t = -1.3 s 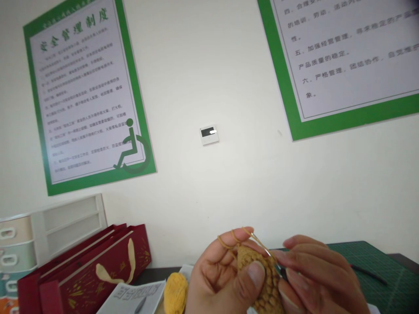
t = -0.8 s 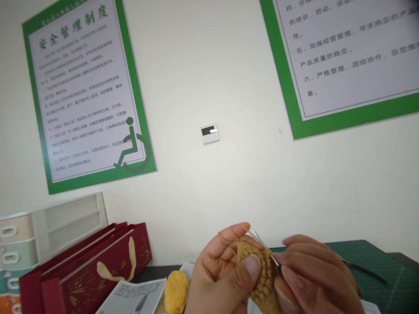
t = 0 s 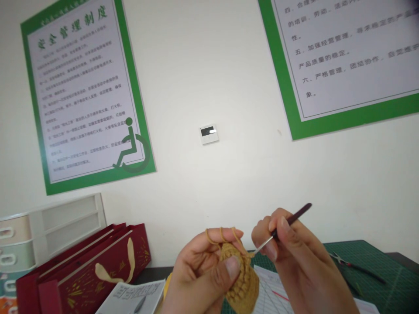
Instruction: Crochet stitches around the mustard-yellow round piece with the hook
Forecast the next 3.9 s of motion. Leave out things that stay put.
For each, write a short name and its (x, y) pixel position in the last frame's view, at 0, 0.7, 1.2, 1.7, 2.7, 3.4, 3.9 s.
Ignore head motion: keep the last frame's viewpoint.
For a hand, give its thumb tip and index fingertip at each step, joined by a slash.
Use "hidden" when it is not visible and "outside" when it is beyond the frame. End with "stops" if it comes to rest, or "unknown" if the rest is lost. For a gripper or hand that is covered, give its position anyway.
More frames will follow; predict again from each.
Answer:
mustard-yellow round crochet piece: (241, 279) (239, 267) (240, 271) (239, 273) (239, 281) (228, 270) (227, 269)
crochet hook with dark maroon handle: (282, 229) (302, 248) (309, 271) (296, 253) (285, 235) (257, 236) (258, 236)
left hand: (245, 258)/(237, 235) (250, 254)/(220, 202) (252, 257)/(226, 207) (252, 259)/(228, 210) (252, 302)/(239, 210) (252, 261)/(231, 215) (252, 256)/(232, 216)
right hand: (278, 221)/(271, 246) (267, 249)/(267, 246) (271, 259)/(269, 254) (271, 260)/(269, 253) (282, 229)/(271, 247) (251, 222)/(250, 245) (250, 221)/(252, 246)

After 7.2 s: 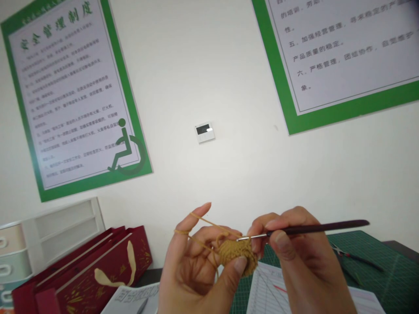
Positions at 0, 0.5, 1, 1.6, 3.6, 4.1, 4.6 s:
mustard-yellow round crochet piece: hidden (237, 254) (235, 254) (233, 256) hidden (241, 257) (245, 265)
crochet hook with dark maroon handle: (302, 229) (302, 228) (297, 228) (309, 234) hidden (261, 267) (281, 225)
right hand: (276, 232)/(274, 234) (277, 229)/(274, 233) (277, 228)/(273, 232) (285, 238)/(282, 239) unknown

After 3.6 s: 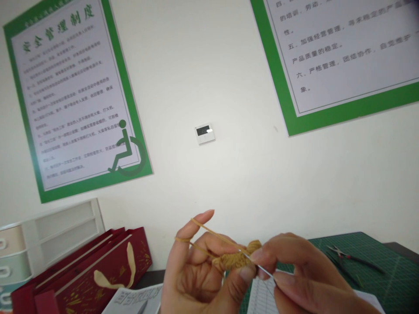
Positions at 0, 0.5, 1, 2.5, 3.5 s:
mustard-yellow round crochet piece: hidden (241, 260) (245, 268) (243, 290) (244, 281)
crochet hook with dark maroon handle: hidden (261, 270) (282, 228) (275, 240) (262, 244)

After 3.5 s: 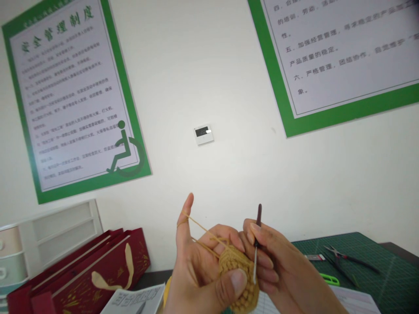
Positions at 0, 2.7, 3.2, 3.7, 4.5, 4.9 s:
mustard-yellow round crochet piece: (240, 277) (228, 272) (229, 270) (230, 269) (231, 268) (239, 257)
crochet hook with dark maroon handle: (257, 242) hidden hidden (268, 233) (255, 235) (251, 234)
left hand: (246, 273)/(190, 196) (240, 261)/(165, 201) (239, 252)/(157, 204) unknown

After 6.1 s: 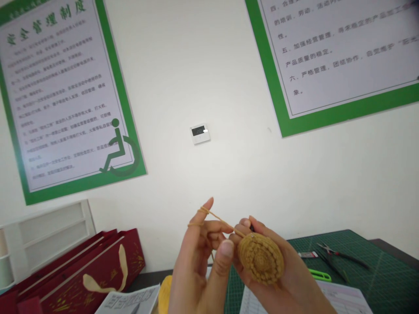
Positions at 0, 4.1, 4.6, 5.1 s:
crochet hook with dark maroon handle: (252, 229) hidden hidden (275, 228)

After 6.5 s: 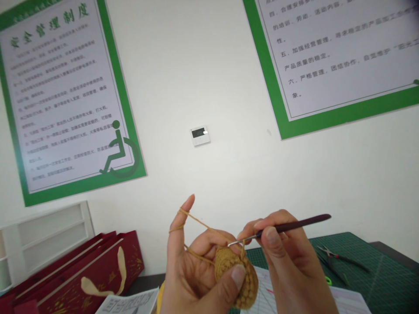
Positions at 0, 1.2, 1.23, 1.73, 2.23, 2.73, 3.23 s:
mustard-yellow round crochet piece: (237, 276) (239, 283) (239, 284) (237, 287) (236, 286) (237, 281) (237, 276)
crochet hook with dark maroon handle: (280, 229) (294, 232) (288, 229) (293, 229) (330, 258) (260, 272) (328, 260)
left hand: (243, 261)/(187, 201) (242, 271)/(184, 198) (242, 272)/(185, 198) (237, 275)/(194, 198) (235, 272)/(192, 199) (241, 274)/(190, 200) (240, 263)/(173, 200)
right hand: (267, 228)/(259, 235) (274, 239)/(266, 241) (276, 234)/(266, 239) (289, 235)/(273, 243) (288, 269)/(274, 268) (257, 281)/(264, 286) (289, 259)/(277, 258)

